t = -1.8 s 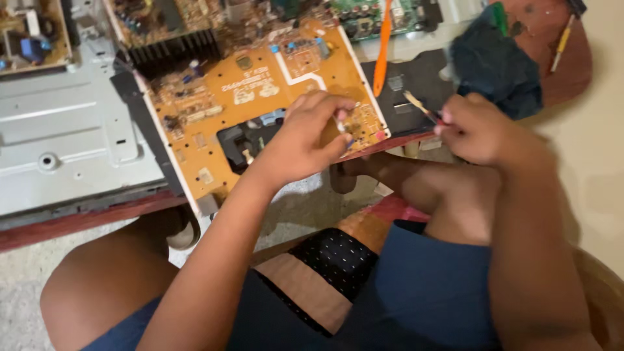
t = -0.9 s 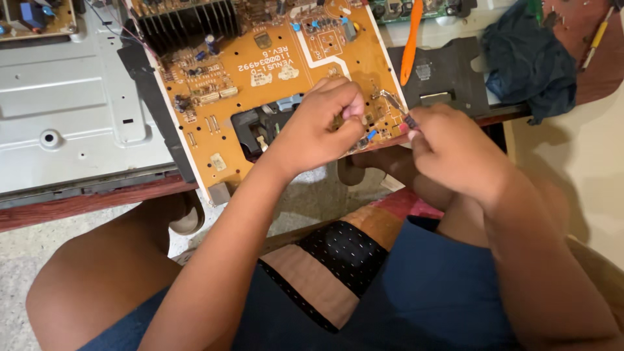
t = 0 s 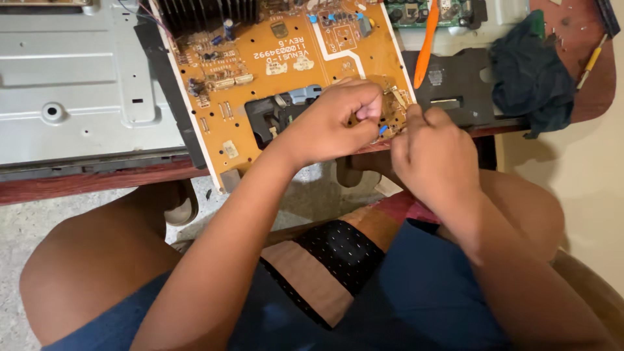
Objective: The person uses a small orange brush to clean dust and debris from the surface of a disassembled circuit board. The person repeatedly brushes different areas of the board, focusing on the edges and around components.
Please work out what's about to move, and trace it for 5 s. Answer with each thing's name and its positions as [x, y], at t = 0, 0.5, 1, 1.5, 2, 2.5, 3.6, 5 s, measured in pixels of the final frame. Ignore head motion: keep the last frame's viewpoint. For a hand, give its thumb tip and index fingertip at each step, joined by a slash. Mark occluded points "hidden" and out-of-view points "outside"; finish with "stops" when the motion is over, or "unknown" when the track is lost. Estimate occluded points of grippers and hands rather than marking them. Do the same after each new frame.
metal pry tool with black grip: [409, 114] [420, 114] [432, 123] [419, 116] [416, 114] [412, 116] [412, 109] [414, 108]
right hand: [404, 134]/[413, 124] [420, 113]/[408, 109] [433, 112]/[426, 105] [418, 124]/[417, 114] [412, 119]/[415, 108] [408, 120]/[413, 110] [410, 113]/[410, 109] [409, 116]/[418, 109]

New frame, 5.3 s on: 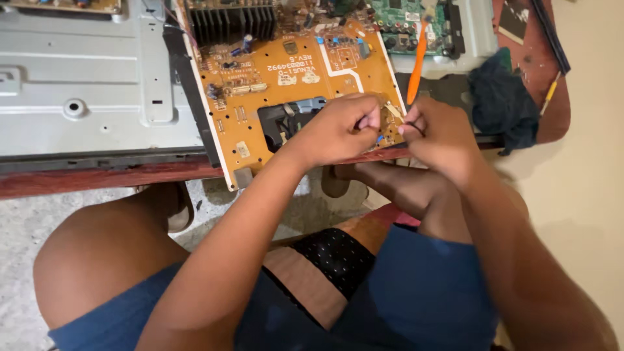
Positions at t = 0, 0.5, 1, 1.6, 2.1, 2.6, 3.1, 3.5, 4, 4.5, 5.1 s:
metal pry tool with black grip: [407, 124] [398, 117] [398, 114] [401, 120] [400, 131] [401, 124] [397, 117] [399, 131] [393, 124] [393, 122] [400, 132]
right hand: [402, 129]/[413, 122] [402, 139]/[400, 131] [398, 133]/[399, 127] [403, 124]/[399, 133] [388, 130]/[400, 127] [389, 126]/[397, 125] [402, 127]/[404, 123] [394, 133]/[393, 136] [391, 127]/[395, 130] [394, 127]/[397, 132] [396, 123]/[398, 121]

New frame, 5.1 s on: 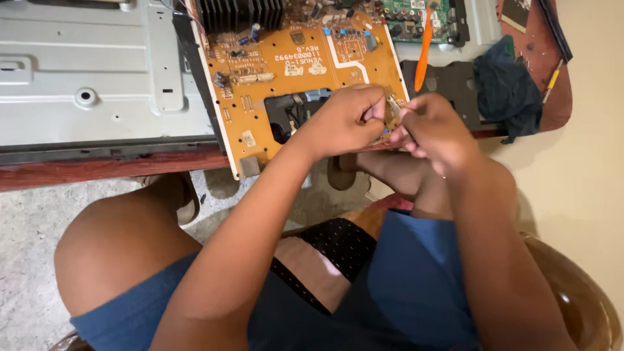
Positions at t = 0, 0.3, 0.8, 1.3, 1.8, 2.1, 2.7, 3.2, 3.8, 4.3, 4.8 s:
metal pry tool with black grip: [408, 122] [413, 119] [407, 110] [408, 114] [411, 116] [432, 111] [404, 99] [396, 99] [452, 110] [448, 93] [441, 91]
left hand: [376, 124]/[371, 119] [377, 122]/[370, 118] [377, 121]/[371, 117] [380, 123]/[372, 118] [377, 123]/[371, 118] [376, 122]/[371, 117] [378, 125]/[378, 119] [374, 126]/[374, 121] [380, 121]/[376, 115] [386, 123]/[391, 99] [383, 137]/[389, 105]
right hand: [404, 112]/[405, 110] [405, 123]/[406, 113] [410, 130]/[411, 121] [409, 122]/[404, 113] [415, 116]/[411, 113] [420, 107]/[422, 104] [385, 103]/[396, 103] [380, 97]/[397, 102] [455, 75]/[447, 78] [486, 62]/[469, 101] [487, 60]/[467, 99]

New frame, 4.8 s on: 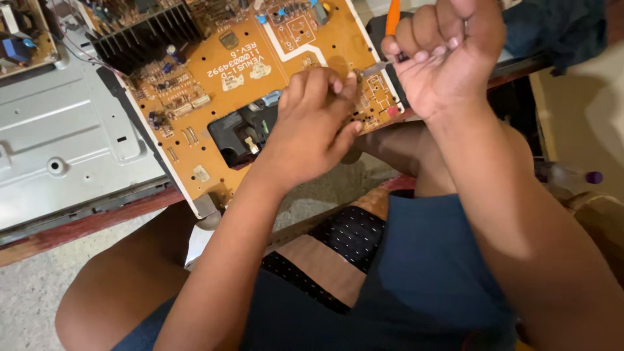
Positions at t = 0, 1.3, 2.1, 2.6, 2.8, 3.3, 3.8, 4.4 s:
orange toothbrush: [394, 12] [394, 12] outside [206, 27] [252, 10] [275, 22] [270, 30] [347, 6]
metal pry tool with black grip: [414, 52] [452, 43] [499, 8] [443, 28] [418, 36] [415, 35] [398, 32] [383, 27]
left hand: [355, 130]/[354, 87] [331, 104]/[319, 41] [393, 27]/outside [239, 56]/[251, 69] [265, 16]/[282, 23] [306, 32]/[296, 15] [310, 34]/[305, 32] [353, 30]/[341, 21]
right hand: outside/[458, 51] outside/[482, 28] outside outside/[469, 18] outside/[442, 14] outside/[441, 11] outside/[418, 14] outside

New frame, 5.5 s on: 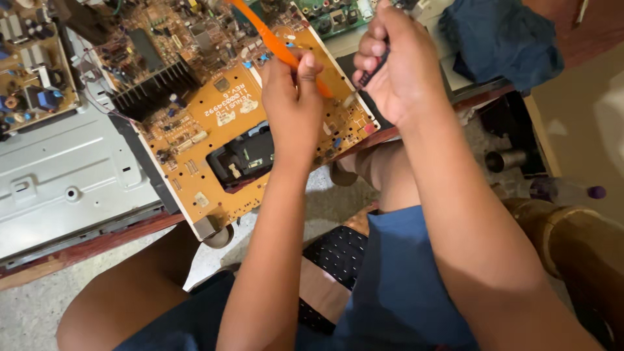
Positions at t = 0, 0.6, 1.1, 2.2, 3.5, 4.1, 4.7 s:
orange toothbrush: [276, 45] [277, 52] [294, 56] [298, 60] [308, 66] [302, 67] [155, 100]
metal pry tool with black grip: [374, 64] [369, 67] [345, 68] [352, 73] [343, 71] [335, 73] [401, 51]
left hand: [307, 54]/[304, 59] [311, 64]/[310, 68] [322, 69]/[316, 76] [329, 76]/[321, 81] [332, 76]/[322, 76] [324, 83]/[313, 72] [220, 110]/[218, 103]
right hand: [384, 3]/[384, 36] [368, 9]/[372, 36] [352, 16]/[359, 34] [355, 17]/[362, 36] [352, 14]/[351, 35] [339, 18]/[342, 48] [398, 35]/[408, 15]

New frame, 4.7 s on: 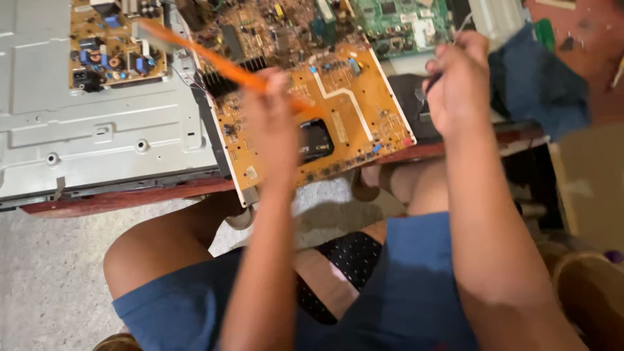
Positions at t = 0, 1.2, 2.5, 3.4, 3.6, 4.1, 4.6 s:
orange toothbrush: [232, 70] [101, 111] [108, 89] [132, 79] [174, 70] [234, 68] [263, 81]
metal pry tool with black grip: [441, 68] [414, 61] [423, 66] [424, 67] [431, 78] [438, 79] [429, 84]
left hand: [281, 88]/[278, 84] [106, 89]/[110, 89] [92, 83]/[102, 84] [120, 75]/[115, 61] [175, 86]/[165, 61] [224, 94]/[228, 70] [261, 112]/[258, 105]
right hand: [440, 54]/[452, 39] [409, 59]/[424, 41] [406, 75]/[425, 67] [414, 78]/[434, 53] [428, 74]/[454, 43] [428, 79]/[443, 74] [422, 66]/[433, 68]

